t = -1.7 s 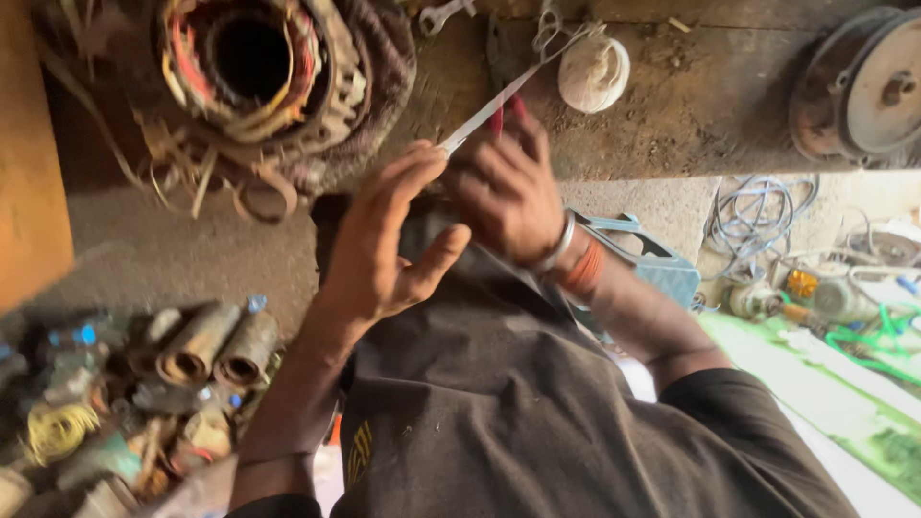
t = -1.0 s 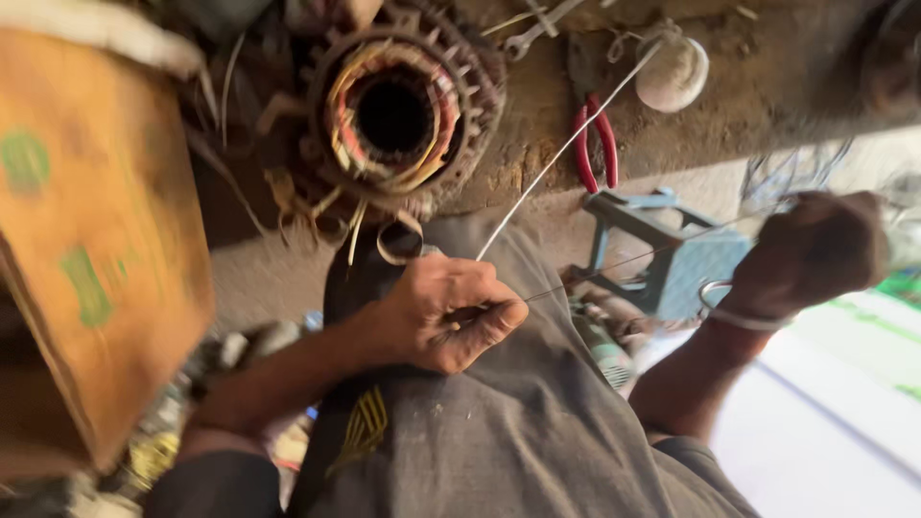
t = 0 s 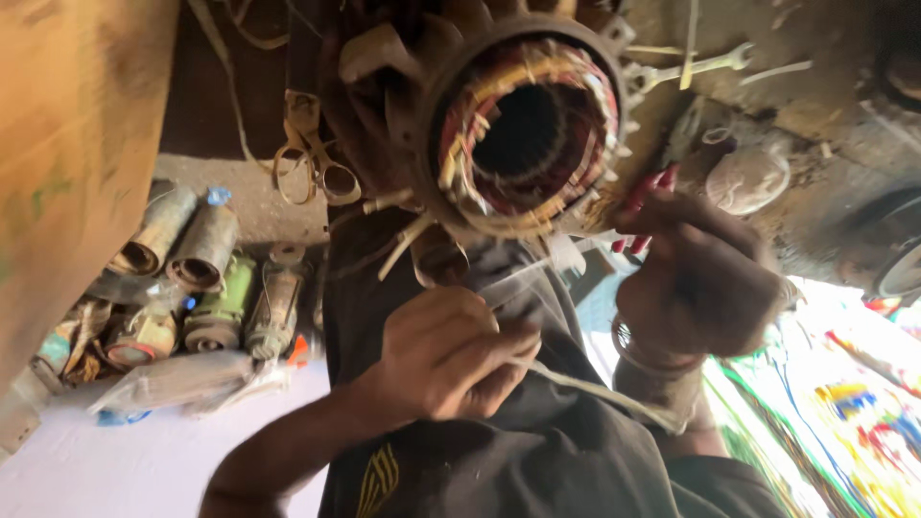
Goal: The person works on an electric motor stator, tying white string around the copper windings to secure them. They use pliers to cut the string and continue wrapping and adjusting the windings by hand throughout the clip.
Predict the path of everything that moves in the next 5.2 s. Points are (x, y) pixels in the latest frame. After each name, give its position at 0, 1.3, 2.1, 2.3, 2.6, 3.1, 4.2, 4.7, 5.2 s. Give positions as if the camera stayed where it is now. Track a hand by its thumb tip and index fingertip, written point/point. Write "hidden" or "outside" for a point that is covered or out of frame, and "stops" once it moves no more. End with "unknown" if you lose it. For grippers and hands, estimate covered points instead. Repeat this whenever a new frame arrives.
white binding string: (554, 376) (501, 354) (504, 348) (490, 294) (498, 242) (455, 250) (524, 296) (485, 323) (599, 328)
thin copper wire needle: (619, 180) (578, 200) (584, 299) hidden hidden hidden hidden hidden (857, 392)
left hand: (529, 331)/(532, 320) (510, 270)/(528, 253) (483, 315)/(472, 290) (491, 293)/(471, 261) (499, 284)/(482, 291) (490, 331)/(474, 335) (510, 296)/(493, 312) (474, 386)/(441, 398) (480, 427)/(424, 436)
right hand: (680, 225)/(706, 233) (583, 208)/(621, 198) (544, 170)/(524, 163) (530, 179)/(528, 163) (562, 193)/(570, 169) (518, 303)/(526, 307) outside (688, 510)/(678, 507) (810, 398)/(811, 407)

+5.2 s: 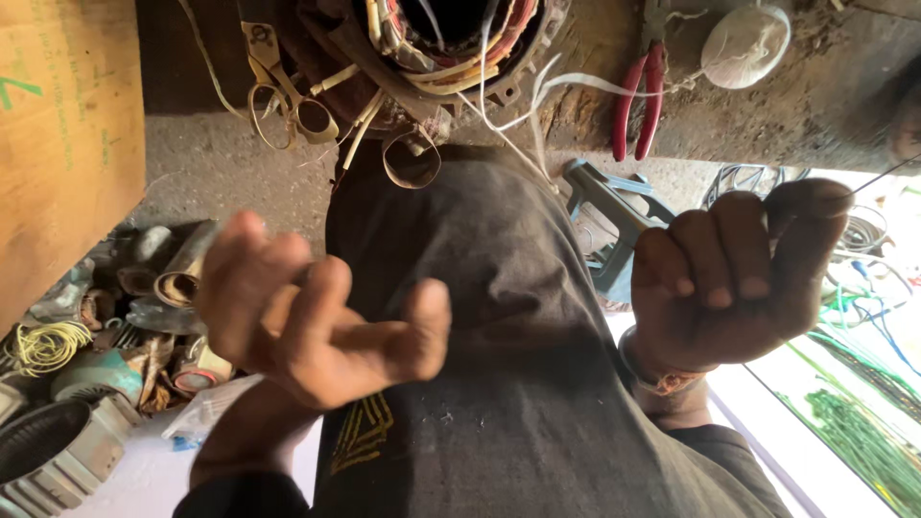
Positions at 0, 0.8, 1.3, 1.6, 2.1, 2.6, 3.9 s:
white binding string: (511, 127) (558, 205) (540, 134) (591, 203) (591, 141) (585, 137) (577, 144)
thin copper wire needle: (878, 178) (867, 120) (886, 91) (912, 113) (907, 101) hidden hidden
left hand: (423, 285)/(330, 257) (552, 384)/(582, 356) (523, 243)/(547, 193) (514, 337)/(510, 281) (601, 160)/(615, 101) (571, 153)/(573, 106) (561, 146)/(557, 129)
right hand: (834, 220)/(819, 206) (834, 179)/(825, 172) (841, 151)/(839, 142) (867, 160)/(870, 148) (845, 155)/(848, 145) (614, 165)/(611, 149) (613, 130)/(591, 130)

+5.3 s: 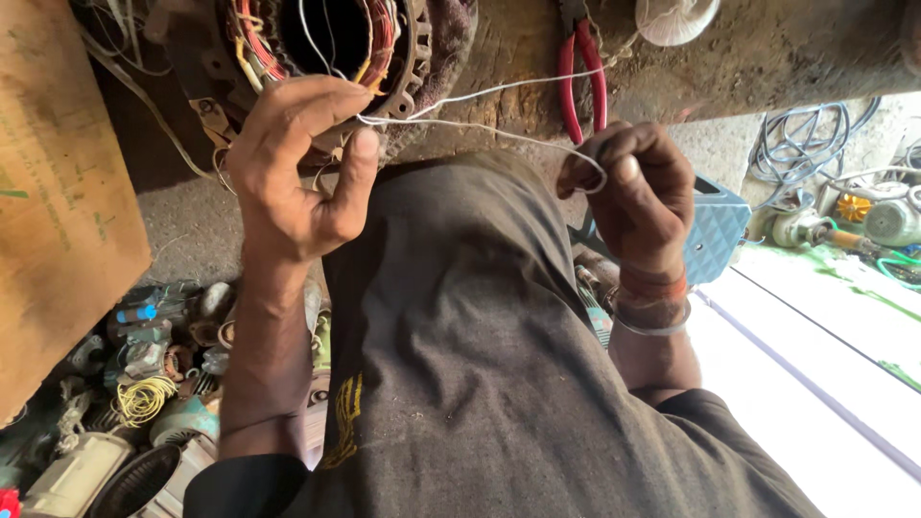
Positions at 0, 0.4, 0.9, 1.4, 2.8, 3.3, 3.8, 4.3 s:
white binding string: (475, 127) (504, 158) (485, 168) (479, 156) (423, 272) (397, 261) (399, 232) (411, 221)
thin copper wire needle: hidden hidden hidden hidden outside (458, 99) (372, 31) outside
left hand: (372, 133)/(360, 99) (419, 141)/(411, 135) (326, 74)/(284, 36) (273, 99)/(244, 82) (429, 316)/(421, 303) (421, 323)/(424, 305) (425, 275)/(425, 263) (417, 233)/(415, 229)
right hand: (627, 165)/(613, 169) (695, 192)/(679, 198) (707, 211)/(693, 208) (675, 212)/(648, 201) (641, 109)/(621, 115) (433, 243)/(404, 267) (370, 173)/(345, 190) (409, 132)/(381, 137)

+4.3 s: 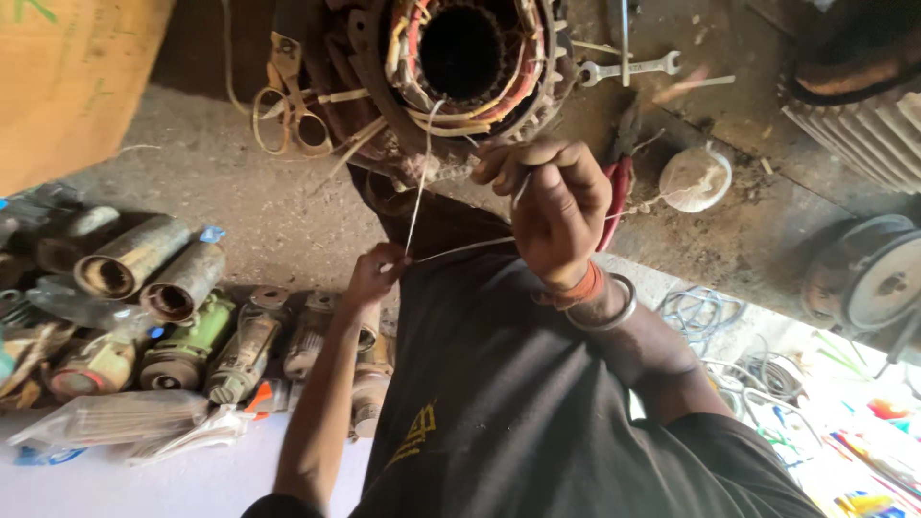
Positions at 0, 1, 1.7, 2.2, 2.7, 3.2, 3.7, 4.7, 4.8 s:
white binding string: (412, 237) (449, 133) (472, 162) (449, 144) (443, 144) (437, 158) (460, 110) (477, 84) (476, 98)
thin copper wire needle: (662, 98) hidden (279, 111) (361, 64) (483, 193) (499, 203) (574, 38) (550, 184) (539, 154)
left hand: (412, 251)/(411, 246) (436, 167)/(455, 163) (460, 115)/(490, 129) (386, 116)/(409, 178) (477, 209)/(465, 230) (478, 216)/(445, 238) (535, 212)/(528, 174) (517, 131)/(492, 87) (521, 127)/(510, 96)
right hand: (553, 168)/(529, 160) (442, 219)/(440, 185) (471, 179)/(519, 157) (464, 220)/(473, 214) (490, 221)/(501, 190) (656, 170)/(670, 169) (598, 79)/(616, 68) (629, 132)/(663, 124) (608, 129)/(642, 113)

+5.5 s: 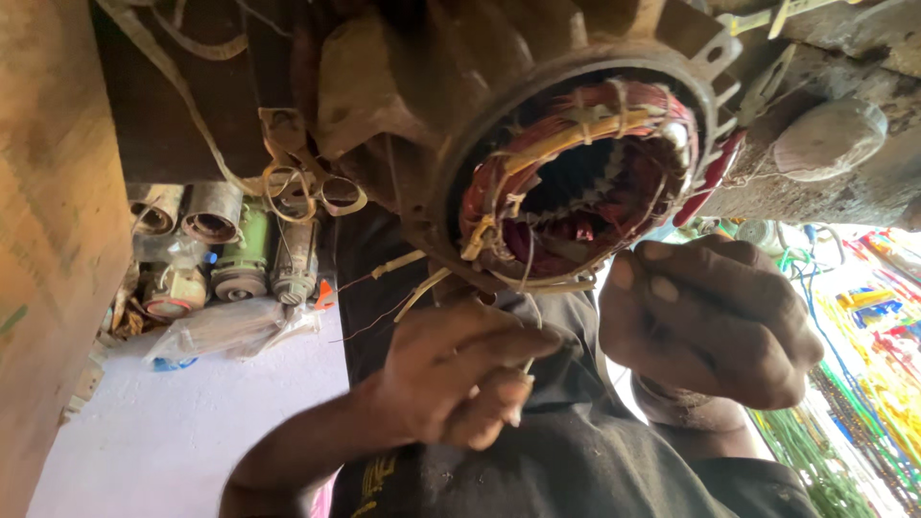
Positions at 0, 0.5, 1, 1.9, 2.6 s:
white binding string: (527, 295) (524, 316) (516, 341) (440, 322) (445, 308)
thin copper wire needle: (622, 248) (614, 236) (570, 312) hidden hidden
left hand: (525, 389)/(556, 344) (540, 424)/(530, 364) (543, 385)/(528, 363) (495, 331)/(482, 315) (498, 321)/(487, 305)
right hand: (632, 252)/(679, 293) (618, 244)/(651, 285) (584, 271)/(603, 278) (519, 256)/(524, 243) (466, 248)/(486, 221)

